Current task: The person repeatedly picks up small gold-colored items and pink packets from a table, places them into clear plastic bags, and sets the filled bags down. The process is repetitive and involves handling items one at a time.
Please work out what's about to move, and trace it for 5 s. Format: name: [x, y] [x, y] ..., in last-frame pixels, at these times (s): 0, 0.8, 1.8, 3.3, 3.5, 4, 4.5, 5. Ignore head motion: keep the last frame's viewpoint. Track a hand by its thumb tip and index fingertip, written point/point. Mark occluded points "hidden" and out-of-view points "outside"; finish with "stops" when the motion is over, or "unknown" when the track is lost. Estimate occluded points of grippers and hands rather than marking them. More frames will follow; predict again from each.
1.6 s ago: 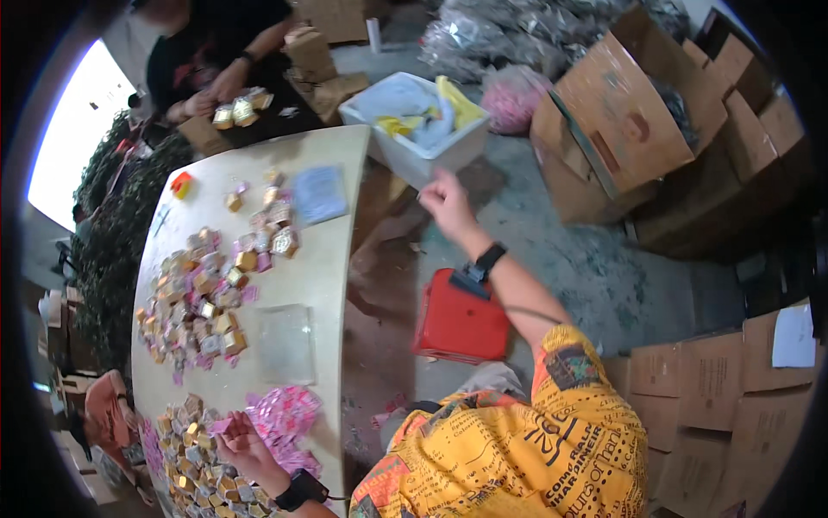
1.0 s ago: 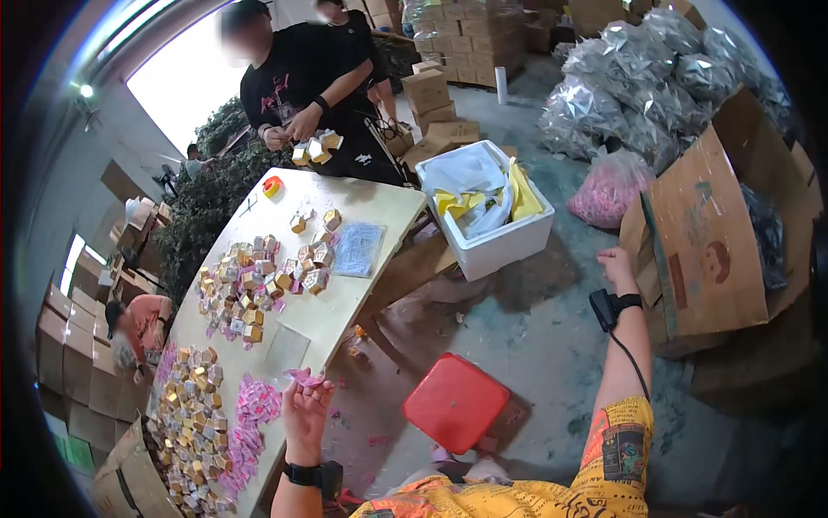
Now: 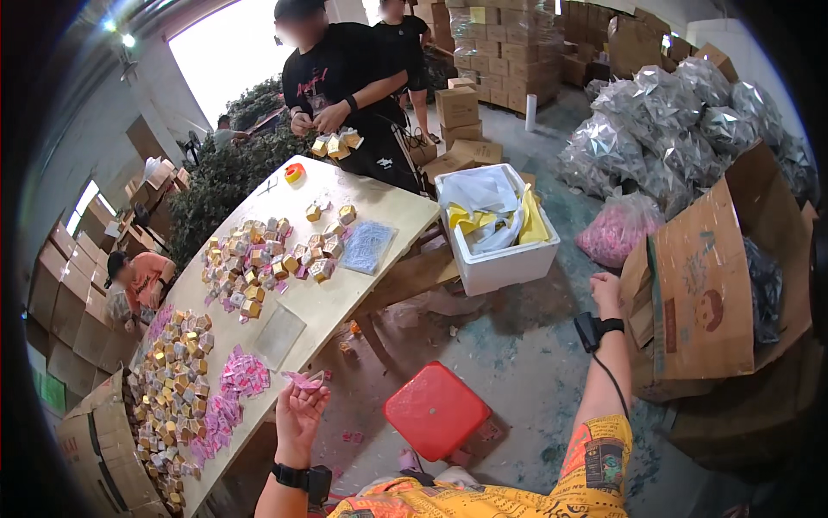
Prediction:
bunch of pink packets: [305, 381] [313, 376] [320, 352] [232, 355] hidden hidden hidden hidden
left hand: [288, 381]/[306, 376] [296, 377]/[314, 372] [310, 356]/[328, 356] [224, 354]/[238, 355] [216, 344]/[209, 337] [205, 346]/[202, 340] [198, 357]/[195, 356] [196, 364]/[193, 358]
right hand: [591, 279]/[590, 277] [576, 274]/[577, 273] [381, 299]/[378, 296] [230, 335]/[229, 334] [224, 325]/[225, 325] [215, 334]/[215, 334] [212, 348]/[213, 347] [207, 358]/[208, 360]

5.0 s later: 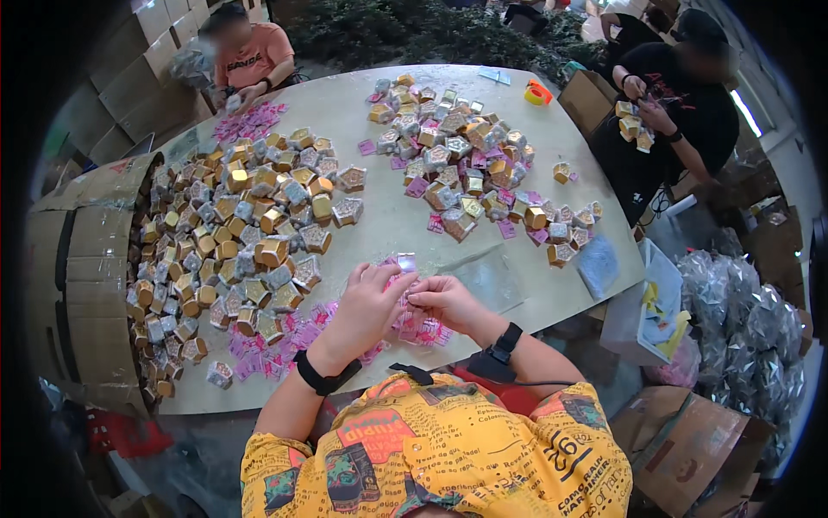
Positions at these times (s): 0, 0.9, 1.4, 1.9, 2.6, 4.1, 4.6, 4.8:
gold and silver pentagonal ornament: [347, 210] [347, 210] [346, 199] [379, 210] [379, 235] [382, 240] stops
small pink packet: [409, 293] [404, 281] [423, 272] [427, 251] hidden hidden hidden hidden
left hand: [403, 304]/[403, 293] [401, 293]/[398, 290] [362, 212]/[351, 202] [379, 225]/[371, 204] [388, 256]/[370, 224] [382, 257]/[376, 228] [390, 259]/[378, 232] [389, 261]/[376, 232]
right hand: [413, 294]/[409, 293] [417, 293]/[411, 287] [421, 263]/[420, 260] [424, 238]/[425, 235] [410, 238]/[410, 235] [413, 245]/[414, 244] stops

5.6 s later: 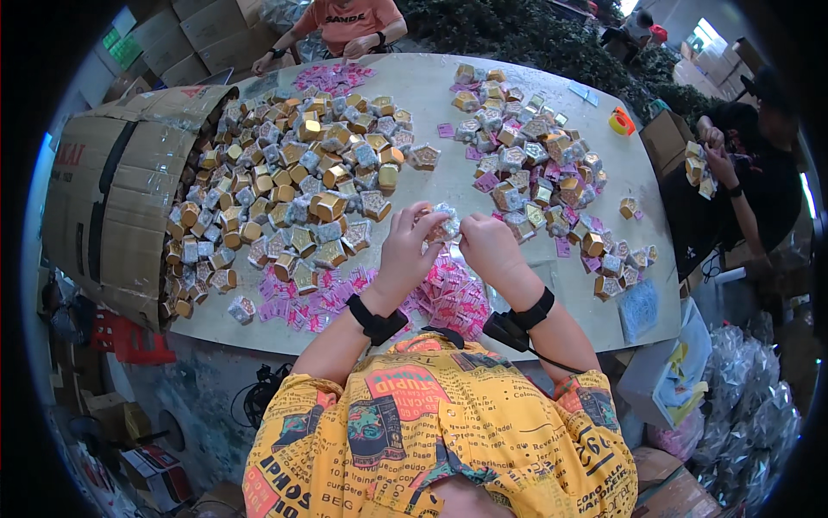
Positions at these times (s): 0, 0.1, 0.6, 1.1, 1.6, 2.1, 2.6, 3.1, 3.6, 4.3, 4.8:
gold and silver pentagonal ornament: [442, 224] [442, 222] [436, 251] [456, 268] [560, 233] [630, 208] stops
small pink packet: hidden hidden hidden hidden hidden hidden hidden [443, 254] [440, 254] [455, 275] [454, 275]
left hand: [436, 240]/[442, 214] [440, 240]/[441, 212] [443, 268]/[447, 241] [469, 286]/[479, 258] [452, 295]/[447, 261] [458, 281]/[460, 270] [459, 276]/[457, 274] [446, 263]/[444, 264] [437, 263]/[439, 263] [454, 271]/[473, 256] [441, 288]/[444, 281]
right hand: [466, 235]/[468, 235] [465, 234]/[467, 234] [464, 262]/[467, 264] [488, 279]/[492, 287] [606, 223]/[608, 220] [504, 297]/[503, 290] [508, 292]/[510, 293] [510, 282]/[511, 278] [443, 256]/[444, 252] [463, 265]/[459, 262] [455, 286]/[454, 285]

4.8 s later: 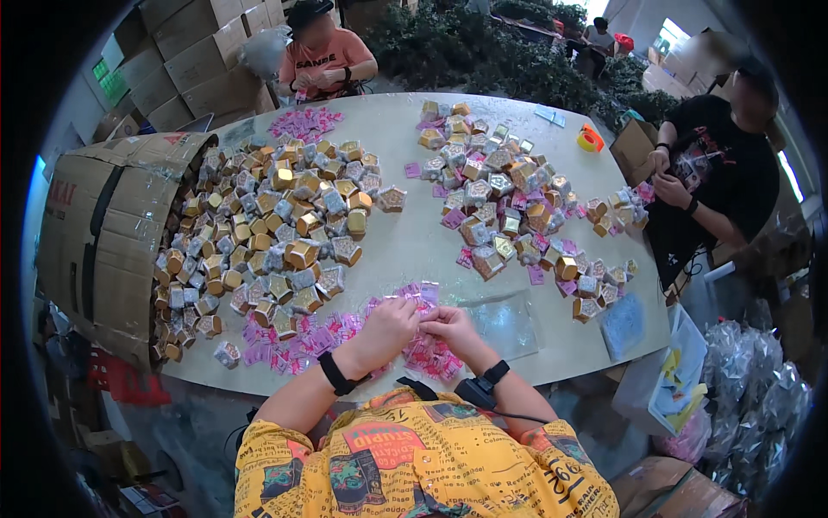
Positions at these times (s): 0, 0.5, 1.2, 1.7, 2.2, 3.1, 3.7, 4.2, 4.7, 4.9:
gold and silver pentagonal ornament: [356, 223] [356, 223] [357, 213] [397, 262] [401, 277] [401, 295] [406, 291] stops
small pink packet: [422, 315] [411, 298] [446, 304] [444, 302] [451, 285] hidden hidden hidden hidden [435, 292]
left hand: [409, 328]/[412, 321] [408, 307]/[410, 310] [366, 225]/[361, 217] [386, 274]/[396, 254] [410, 297]/[406, 256] [413, 310]/[407, 276] [416, 309]/[411, 274] stops
right hand: [424, 325]/[423, 324] [423, 315]/[423, 311] [450, 311]/[452, 308] [445, 300]/[443, 297] [449, 285]/[449, 279] [436, 305]/[443, 301] [441, 302]/[445, 300] stops

